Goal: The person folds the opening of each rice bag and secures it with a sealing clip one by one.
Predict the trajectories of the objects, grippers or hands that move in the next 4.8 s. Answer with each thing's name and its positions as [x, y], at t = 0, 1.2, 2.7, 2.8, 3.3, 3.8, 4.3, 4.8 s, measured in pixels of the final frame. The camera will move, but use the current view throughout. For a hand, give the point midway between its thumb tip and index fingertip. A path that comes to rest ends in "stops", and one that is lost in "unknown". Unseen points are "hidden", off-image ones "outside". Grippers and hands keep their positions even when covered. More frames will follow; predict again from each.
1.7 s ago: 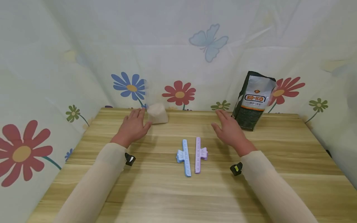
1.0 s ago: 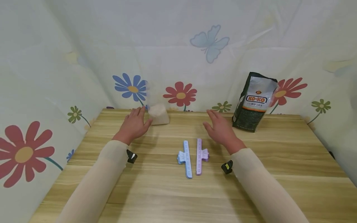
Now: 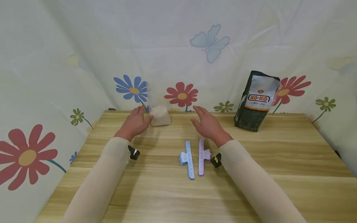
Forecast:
small clear bag of rice: [160, 116] [160, 116] [159, 115] [160, 116] [159, 116] [165, 119] [174, 119] [182, 120]
right hand: [189, 113] [168, 108] [163, 107] [163, 108] [161, 108] [168, 108] [178, 109] [186, 111]

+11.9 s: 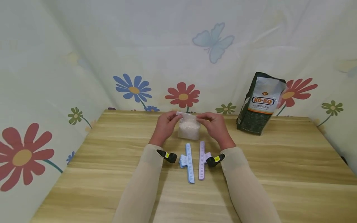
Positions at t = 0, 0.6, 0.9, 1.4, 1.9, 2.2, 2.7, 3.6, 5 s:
purple sealing clip: [203, 159] [203, 159] [203, 159] [203, 159] [203, 159] [203, 159] [203, 159] [210, 156] [214, 141]
right hand: [193, 117] [196, 119] [202, 122] [203, 136] [205, 146] [206, 150] [205, 156] [207, 151] [209, 135]

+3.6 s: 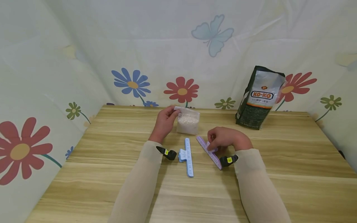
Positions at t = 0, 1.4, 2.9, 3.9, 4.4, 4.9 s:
purple sealing clip: [209, 151] [212, 136] [216, 122] [217, 121] [217, 121] [214, 120]
right hand: [206, 146] [208, 130] [213, 120] [216, 118] [215, 118] [212, 117]

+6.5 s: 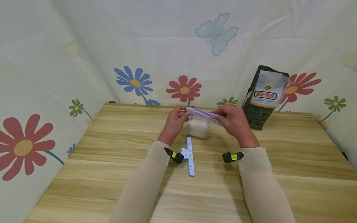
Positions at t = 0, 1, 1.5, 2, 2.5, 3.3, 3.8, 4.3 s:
purple sealing clip: [209, 117] [204, 116] stops
left hand: [186, 112] [185, 110] [186, 108] [187, 109] [187, 110] [189, 110] [191, 113] [192, 117]
right hand: [209, 115] [204, 114] [201, 113] [199, 113] [199, 112] [202, 112] [207, 126] [203, 127]

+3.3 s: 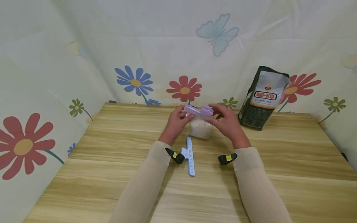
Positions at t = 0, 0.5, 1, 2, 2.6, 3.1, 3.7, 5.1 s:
small clear bag of rice: [200, 127] [201, 127] [200, 126] [193, 120] [182, 121] [179, 123] [176, 124] [177, 125]
purple sealing clip: [203, 113] [204, 114] [204, 113] [194, 103] [185, 104] [183, 109] [181, 113] [181, 113]
left hand: [189, 110] [192, 113] [192, 117] [184, 112] [174, 110] [171, 112] stops
right hand: [202, 112] [207, 126] [203, 127] [197, 117] [188, 119] [183, 125] stops

